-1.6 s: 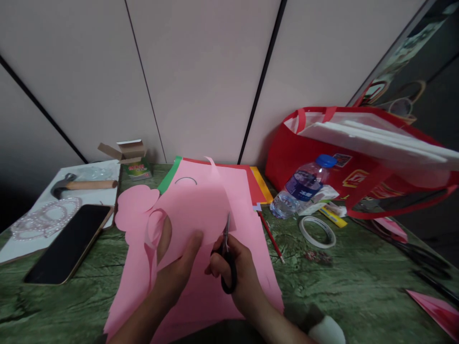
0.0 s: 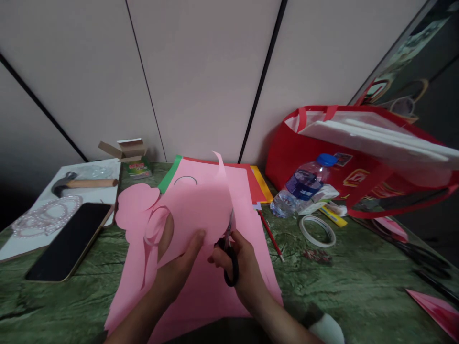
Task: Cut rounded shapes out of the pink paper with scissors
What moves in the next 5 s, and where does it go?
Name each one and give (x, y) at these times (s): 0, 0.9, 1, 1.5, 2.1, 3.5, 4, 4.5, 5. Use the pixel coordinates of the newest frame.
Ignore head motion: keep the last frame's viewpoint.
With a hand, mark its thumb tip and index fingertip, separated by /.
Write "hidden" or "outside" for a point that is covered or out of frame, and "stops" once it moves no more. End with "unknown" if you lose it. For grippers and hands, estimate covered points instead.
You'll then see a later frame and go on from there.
black-handled scissors: (228, 247) (226, 249) (226, 249) (221, 254) (223, 250) stops
pink paper piece: (197, 217) (193, 212) (193, 212) (188, 216) (190, 221) (189, 217) (189, 217) stops
left hand: (196, 228)/(173, 211) (191, 225)/(175, 203) (191, 225)/(174, 203) (195, 226)/(192, 224) (204, 235)/(198, 227) (206, 234)/(203, 232) (204, 234)/(199, 225) (202, 233)/(200, 231) (199, 230)/(196, 227)
right hand: (211, 248)/(219, 241) (209, 250)/(220, 235) (208, 250)/(219, 234) (205, 259)/(213, 241) (202, 260)/(218, 229) (204, 257)/(215, 232) stops

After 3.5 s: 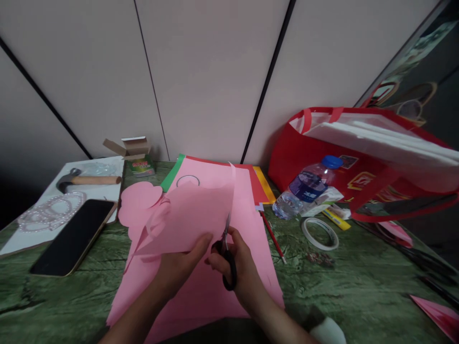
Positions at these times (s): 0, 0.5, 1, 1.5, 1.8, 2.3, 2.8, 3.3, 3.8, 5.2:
left hand: (209, 233)/(205, 231) (207, 233)/(201, 224) (205, 232)/(203, 230) (202, 229)/(199, 226) (200, 227)/(198, 223) (197, 224)/(194, 221) (202, 228)/(192, 219) (203, 229)/(194, 217) (203, 229)/(198, 216) (198, 224)/(195, 218)

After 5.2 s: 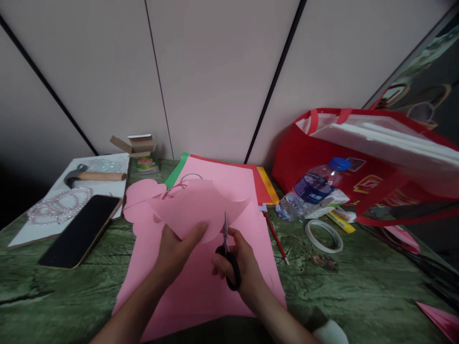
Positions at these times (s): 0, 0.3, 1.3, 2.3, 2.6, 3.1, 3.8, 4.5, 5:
left hand: (203, 222)/(200, 215) (202, 219)/(198, 215) (211, 230)/(203, 213) (212, 229)/(205, 213) (211, 228)/(202, 215) (207, 228)/(198, 211) (214, 232)/(214, 222) (211, 231)/(203, 211) (207, 231)/(202, 211)
right hand: (212, 256)/(220, 232) (212, 257)/(219, 234) (209, 259)/(226, 238) (206, 257)/(226, 240) (207, 256)/(223, 237) (206, 258)/(219, 233) (206, 261)/(224, 247) (208, 260)/(220, 239) (209, 260)/(223, 249)

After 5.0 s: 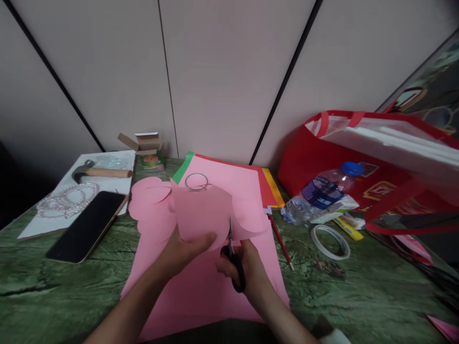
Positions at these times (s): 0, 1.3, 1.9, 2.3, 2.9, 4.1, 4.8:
left hand: (213, 231)/(207, 211) (214, 226)/(209, 214) (217, 230)/(211, 216) (217, 230)/(213, 219) (217, 231)/(215, 218) (213, 228)/(211, 216) (210, 226)/(210, 220)
right hand: (215, 261)/(228, 250) (210, 260)/(219, 248) (212, 262)/(222, 252) (213, 260)/(222, 253) (214, 259)/(221, 255) stops

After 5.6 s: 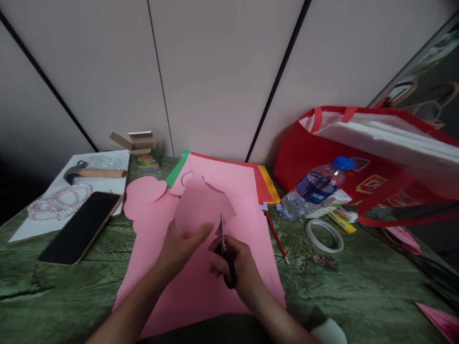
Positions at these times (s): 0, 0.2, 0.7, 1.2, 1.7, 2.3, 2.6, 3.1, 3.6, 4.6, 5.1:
left hand: (208, 223)/(206, 218) (212, 226)/(208, 218) (214, 227)/(209, 217) (214, 228)/(209, 220) (212, 227)/(208, 220) (210, 226)/(207, 219) (208, 224)/(206, 228) (210, 225)/(210, 223) (213, 230)/(208, 212) (213, 231)/(204, 211) (213, 230)/(208, 214)
right hand: (205, 255)/(212, 251) (208, 254)/(213, 244) (208, 254)/(218, 247) (209, 252)/(215, 248) (211, 252)/(215, 247) (212, 252)/(217, 249) (211, 253)/(216, 252) (209, 255)/(212, 250) (208, 259)/(218, 252) (206, 260)/(221, 257) (207, 259)/(222, 258)

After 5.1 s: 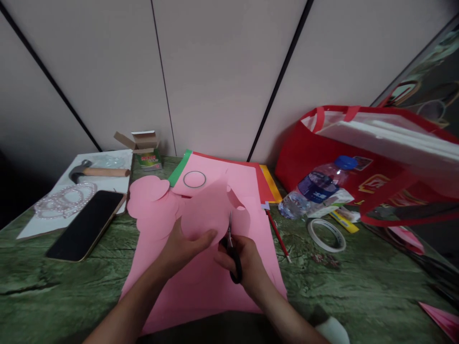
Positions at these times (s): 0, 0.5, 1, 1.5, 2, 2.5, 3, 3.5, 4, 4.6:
left hand: (215, 228)/(211, 213) (215, 228)/(213, 216) (213, 229)/(212, 215) (211, 224)/(214, 225) (212, 230)/(213, 221) stops
right hand: (209, 257)/(224, 255) (211, 254)/(223, 253) (212, 255)/(220, 253) (213, 253)/(217, 247) (212, 252)/(221, 248) (214, 251)/(221, 246) (214, 252)/(224, 247) (211, 256)/(220, 245) (214, 251)/(221, 248) (215, 249)/(221, 249)

